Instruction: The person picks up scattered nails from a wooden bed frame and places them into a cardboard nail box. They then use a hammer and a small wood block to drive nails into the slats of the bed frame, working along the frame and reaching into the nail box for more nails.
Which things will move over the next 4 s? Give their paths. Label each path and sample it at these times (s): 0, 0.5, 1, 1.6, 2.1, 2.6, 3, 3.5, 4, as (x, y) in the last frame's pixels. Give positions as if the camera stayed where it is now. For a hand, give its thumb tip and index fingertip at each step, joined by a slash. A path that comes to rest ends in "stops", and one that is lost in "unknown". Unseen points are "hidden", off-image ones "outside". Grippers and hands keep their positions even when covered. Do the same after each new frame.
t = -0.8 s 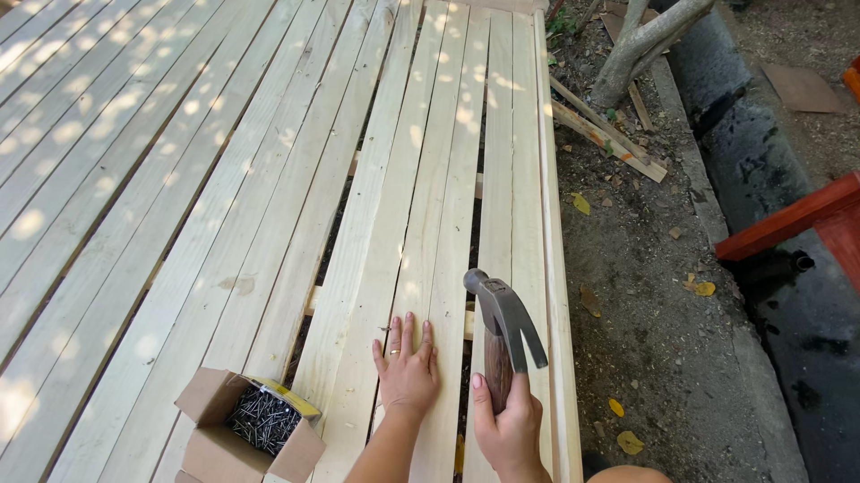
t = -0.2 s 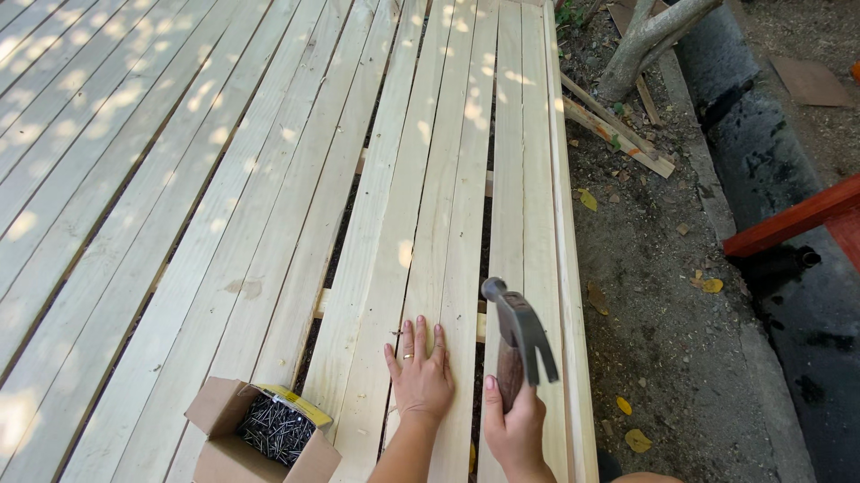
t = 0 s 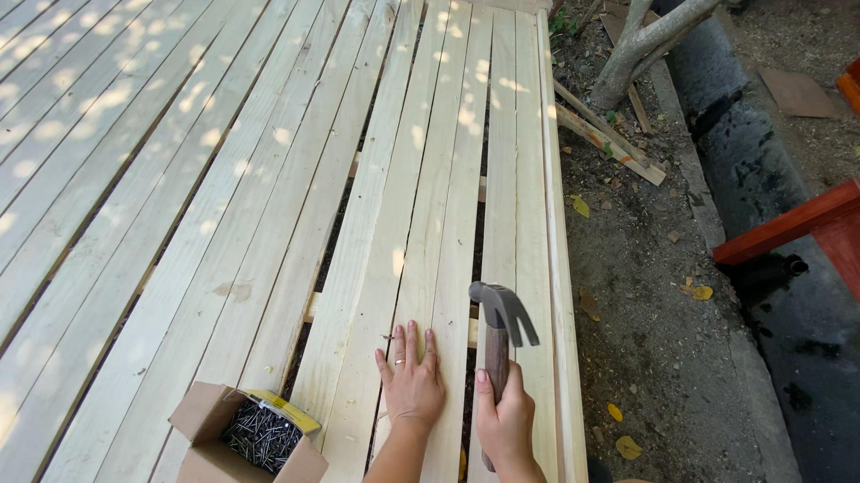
claw hammer with wooden handle: (497, 342) (503, 347) (514, 380) (521, 382) (513, 375) stops
left hand: (435, 362)/(428, 329) (429, 358)/(416, 321) (424, 360)/(426, 316) (448, 327)/(450, 324) (436, 324)/(442, 320) (437, 323)/(442, 321) (448, 324)/(437, 321) (449, 326)/(442, 313) (447, 324)/(437, 312)
right hand: (482, 374)/(491, 371) (484, 378)/(489, 379) (493, 396)/(495, 403) (489, 384)/(492, 389) (488, 381)/(489, 387) (489, 384)/(489, 390) stops

